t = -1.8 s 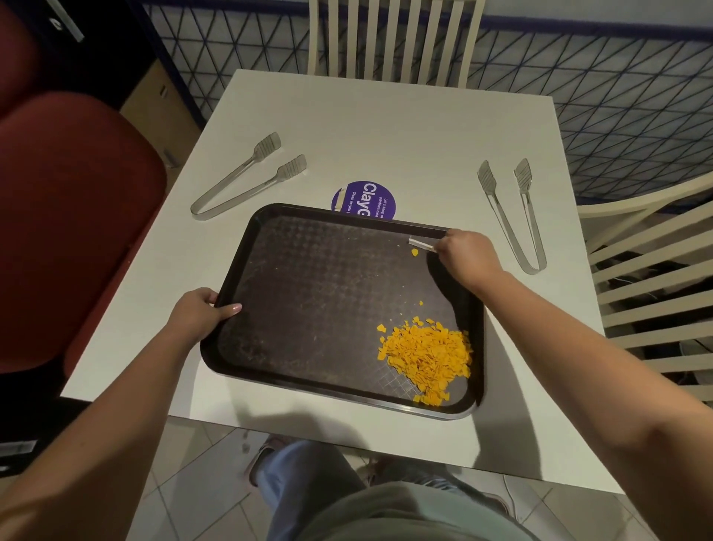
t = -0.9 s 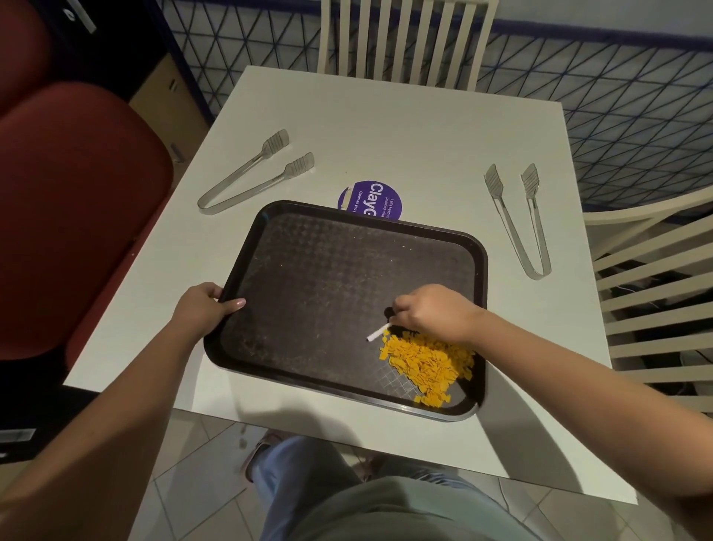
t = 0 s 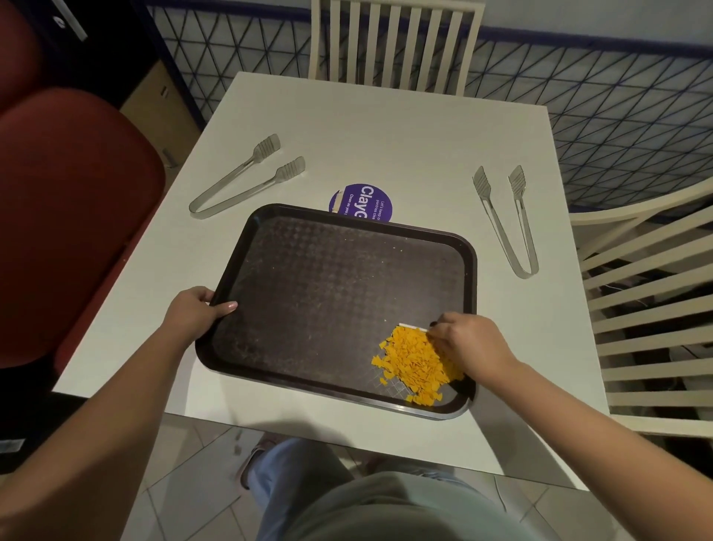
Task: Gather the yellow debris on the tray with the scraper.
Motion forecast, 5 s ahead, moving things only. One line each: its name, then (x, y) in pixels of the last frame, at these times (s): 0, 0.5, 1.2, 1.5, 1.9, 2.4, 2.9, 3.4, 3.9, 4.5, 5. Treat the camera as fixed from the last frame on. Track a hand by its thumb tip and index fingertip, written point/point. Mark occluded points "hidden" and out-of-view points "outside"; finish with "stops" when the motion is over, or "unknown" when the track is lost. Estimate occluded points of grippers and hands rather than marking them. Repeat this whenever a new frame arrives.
dark brown plastic tray: (341, 302) (342, 302) (342, 303) (342, 303) (341, 303) (342, 302) (341, 304) (341, 304) (342, 305) (341, 304) (341, 317)
small white scraper: (416, 328) (431, 307) (399, 306) (390, 349) (365, 340) (367, 352) (385, 377) (395, 323) (365, 331) (381, 350) (389, 363)
pile of yellow debris: (418, 361) (420, 365) (420, 365) (419, 374) (420, 374) (420, 374) (426, 380) (422, 372) (422, 372) (422, 372) (436, 380)
left hand: (237, 303)/(219, 310) (237, 304)/(218, 310) (237, 303)/(218, 309) (237, 303)/(218, 308) (238, 302)/(220, 308) (237, 302)/(220, 308) (237, 302)/(219, 308) (236, 303)/(218, 310) (236, 303)/(219, 310) (232, 301)/(209, 311) (237, 314)/(235, 337)
right hand: (439, 342)/(435, 343) (458, 320)/(452, 325) (425, 315)/(418, 313) (434, 355)/(417, 353) (405, 336)/(394, 334) (395, 328)/(392, 331) (407, 351)/(404, 352) (423, 314)/(418, 314) (409, 332)/(398, 331) (436, 314)/(430, 296) (474, 337)/(470, 324)

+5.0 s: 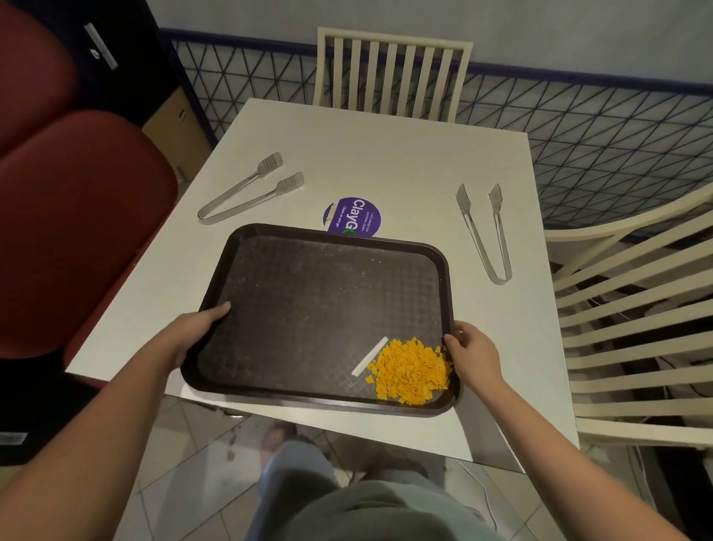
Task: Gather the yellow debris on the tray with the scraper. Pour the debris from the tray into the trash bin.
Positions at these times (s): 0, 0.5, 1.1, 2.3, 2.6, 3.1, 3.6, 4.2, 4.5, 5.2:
dark brown plastic tray: (328, 312) (326, 368) outside outside outside outside outside outside outside outside
small white scraper: (370, 356) (389, 400) outside outside outside outside stops
pile of yellow debris: (410, 370) (436, 430) outside outside outside outside stops
left hand: (234, 306)/(231, 328) (198, 357)/(220, 377) outside outside outside outside outside outside outside outside
right hand: (449, 335)/(447, 324) (477, 370)/(469, 353) outside outside outside outside outside outside/(458, 527) outside outside

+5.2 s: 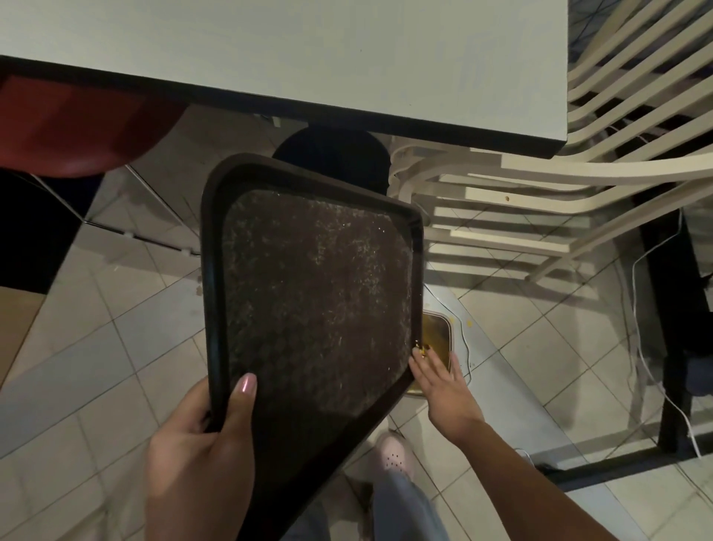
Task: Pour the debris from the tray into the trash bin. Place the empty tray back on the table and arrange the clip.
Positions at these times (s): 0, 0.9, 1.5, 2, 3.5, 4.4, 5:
dark brown plastic tray: (315, 318) (314, 327) (262, 324) (49, 324) outside (258, 4) outside
left hand: (246, 365)/(241, 354) (253, 392)/(253, 387) (180, 416)/(170, 409) unknown
right hand: (449, 413)/(416, 365) (422, 381)/(398, 340) (435, 356)/(428, 356) (470, 305)/(484, 278) outside outside outside

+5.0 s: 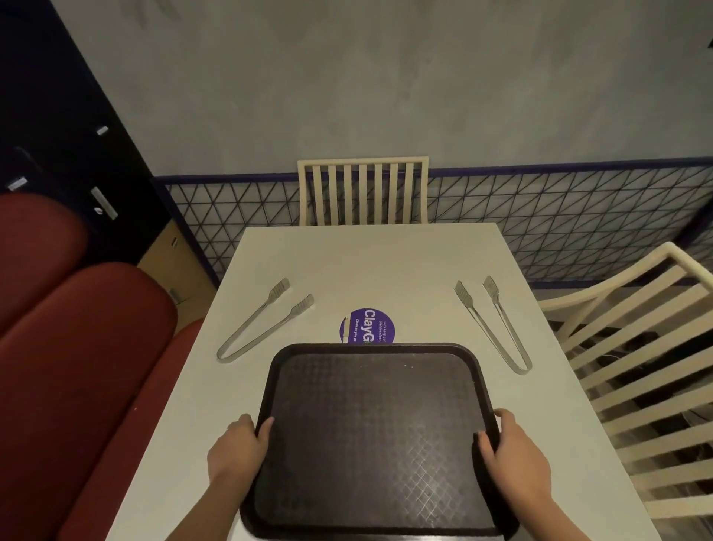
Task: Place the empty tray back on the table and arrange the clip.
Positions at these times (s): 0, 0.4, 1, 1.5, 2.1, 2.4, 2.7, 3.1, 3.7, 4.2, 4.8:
metal tongs: (263, 323) (263, 323) (261, 322) (300, 299) (412, 412) (408, 419) (418, 427) (418, 427) (418, 427) (418, 427) (411, 421)
metal tongs: (496, 326) (496, 326) (496, 326) (496, 326) (496, 326) (496, 326) (496, 326) (496, 326) (495, 323) (429, 301) (329, 424)
left hand: (269, 414)/(253, 433) (231, 398)/(208, 394) (238, 395)/(200, 355) (240, 396)/(204, 356) (248, 400)/(236, 343) (247, 399)/(235, 344) (282, 354)/(269, 320) (449, 328)/(450, 300) (490, 321)/(506, 322) (435, 316)/(427, 286) (353, 413)/(320, 403)
right hand: (481, 429)/(495, 413) (360, 371)/(362, 353) (268, 323)/(245, 309) (301, 319)/(299, 286) (385, 413)/(425, 402) (384, 412)/(426, 400) (465, 372)/(498, 368) (525, 398)/(555, 381) (525, 397)/(551, 378) (529, 401)/(533, 391) (381, 418)/(427, 385)

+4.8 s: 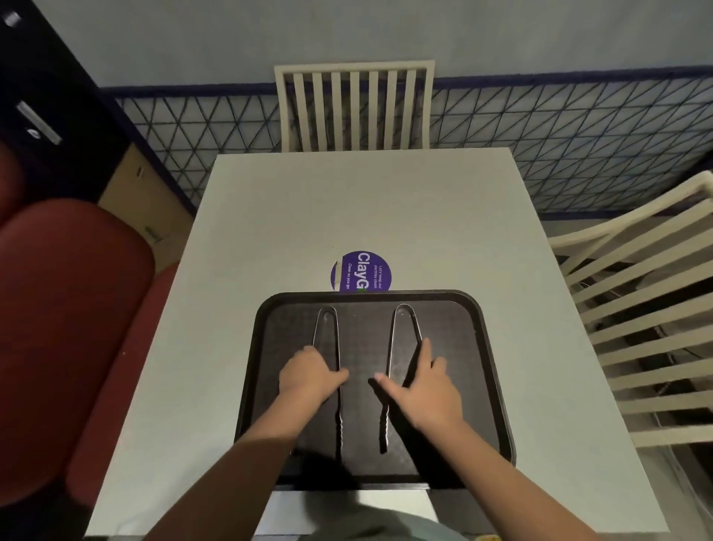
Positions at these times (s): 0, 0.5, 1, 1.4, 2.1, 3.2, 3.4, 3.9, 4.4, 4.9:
dark brown plastic tray: (371, 383) (371, 383) (371, 383) (371, 383) (371, 383) (371, 383) (371, 383) (373, 382) (315, 375) (316, 350)
metal tongs: (409, 374) (420, 376) (418, 381) (420, 383) (414, 382) (414, 384) (414, 384) (414, 384) (353, 375) (350, 349)
metal tongs: (322, 377) (326, 377) (333, 384) (333, 385) (334, 386) (338, 386) (337, 386) (337, 386) (276, 380) (276, 354)
left hand: (347, 367)/(311, 356) (353, 379)/(309, 348) (359, 397)/(315, 356) (362, 421)/(314, 362) (367, 425)/(317, 363) (369, 426)/(318, 365) (370, 413)/(316, 364) (247, 413)/(241, 408) (179, 423)/(175, 422) (184, 389)/(181, 389)
right hand: (377, 374)/(426, 337) (385, 385)/(440, 340) (383, 395)/(437, 350) (384, 416)/(438, 373) (377, 417)/(434, 369) (377, 416)/(436, 363) (384, 403)/(443, 362) (503, 417)/(503, 412) (437, 401)/(438, 393) (428, 375)/(432, 367)

